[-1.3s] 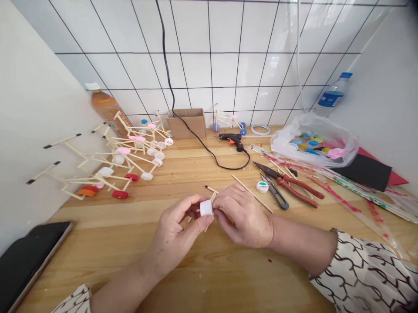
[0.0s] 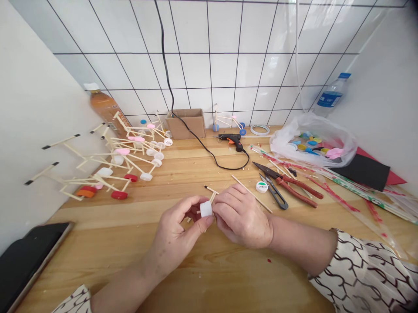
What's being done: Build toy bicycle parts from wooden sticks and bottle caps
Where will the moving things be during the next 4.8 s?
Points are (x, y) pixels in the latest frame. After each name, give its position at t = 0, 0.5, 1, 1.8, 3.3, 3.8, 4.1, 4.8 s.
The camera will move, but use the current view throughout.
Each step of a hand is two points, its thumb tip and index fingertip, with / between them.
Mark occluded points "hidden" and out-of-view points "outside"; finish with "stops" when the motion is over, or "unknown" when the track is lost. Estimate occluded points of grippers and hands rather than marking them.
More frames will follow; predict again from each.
left hand: (209, 216)/(209, 204) (213, 216)/(213, 207) (212, 219)/(212, 204) (209, 217)/(208, 205) (206, 214)/(209, 195) (209, 217)/(211, 198) (208, 214)/(207, 192) (208, 211)/(208, 196)
right hand: (217, 211)/(214, 215) (217, 214)/(217, 220) (219, 213)/(216, 220) (224, 205)/(222, 210) (216, 207)/(210, 213) (215, 208)/(211, 216) (215, 204)/(214, 213) (210, 209)/(207, 201)

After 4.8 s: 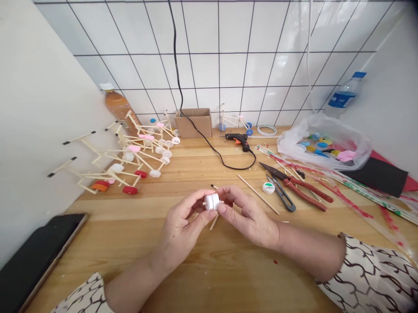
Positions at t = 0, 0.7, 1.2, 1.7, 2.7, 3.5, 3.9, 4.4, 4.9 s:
white bottle-cap wheel with axle: (212, 202) (213, 202) (212, 202) (212, 204) (211, 199) (191, 189) (188, 186) (190, 184) (208, 205)
wooden stick fork with handlebar: (214, 221) (214, 221) (214, 221) (214, 221) (214, 221) (214, 221) (213, 205) (214, 204) (226, 168)
left hand: (215, 209)/(216, 195) (211, 208)/(214, 196) (214, 209)/(214, 196) (213, 209)/(214, 198) (213, 206)/(212, 195) (197, 188)/(197, 183) (194, 186)/(194, 182) (195, 187)/(195, 182) (212, 211)/(213, 203)
right hand: (218, 207)/(215, 199) (217, 207)/(213, 201) (218, 208)/(212, 200) (219, 210)/(211, 204) (215, 204)/(213, 202) (228, 194)/(223, 193) (229, 195)/(229, 196) (230, 192)/(231, 197) (241, 160)/(245, 165)

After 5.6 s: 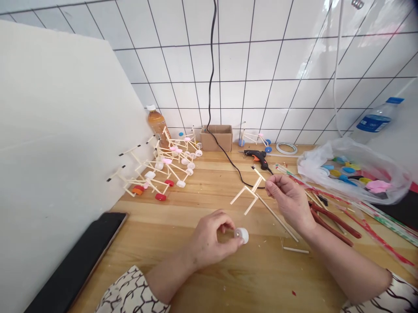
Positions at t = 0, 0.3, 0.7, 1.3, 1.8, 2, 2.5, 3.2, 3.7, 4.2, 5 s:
white bottle-cap wheel with axle: (242, 236) (250, 229) stops
wooden stick fork with handlebar: (251, 192) (247, 200) (248, 206) (247, 207) (243, 207) (239, 203) (240, 204) (238, 203) (216, 187) (239, 205) (222, 192)
left hand: (240, 240)/(235, 235) (227, 208)/(226, 210) (238, 205)/(238, 203) (236, 208)/(237, 206) (236, 207)/(235, 210) (233, 203)/(232, 206) (235, 205)/(232, 209) (233, 204)/(229, 208) (213, 191)/(210, 191) (233, 206)/(230, 210) (219, 196)/(217, 197)
right hand: (266, 182)/(268, 186) (263, 188)/(264, 192) (261, 193)/(262, 196) (260, 193)/(260, 196) (257, 195)/(256, 193) (250, 204)/(250, 203) (247, 206)/(252, 215) (244, 212)/(246, 217) (270, 177)/(277, 189) (251, 204)/(246, 190) (278, 177)/(280, 186)

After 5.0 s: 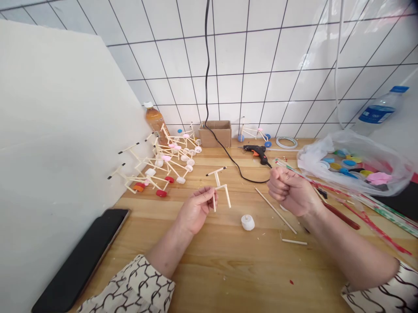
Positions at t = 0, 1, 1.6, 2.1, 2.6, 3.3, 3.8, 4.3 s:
wooden stick fork with handlebar: (219, 187) (206, 180) (211, 183) (215, 187) (236, 212) (238, 214) (240, 210) (236, 203)
left hand: (217, 191)/(215, 192) (204, 185)/(202, 186) (208, 188)/(206, 188) (212, 191)/(211, 192) (235, 212)/(233, 219) (238, 216)/(241, 222) (237, 214)/(237, 219) (231, 207)/(230, 209)
right hand: (275, 171)/(278, 180) (279, 177)/(271, 172) (281, 173)/(277, 156) (279, 169)/(276, 161) (243, 212)/(234, 201) (240, 211)/(238, 215) (244, 206)/(237, 206) (242, 201)/(244, 212)

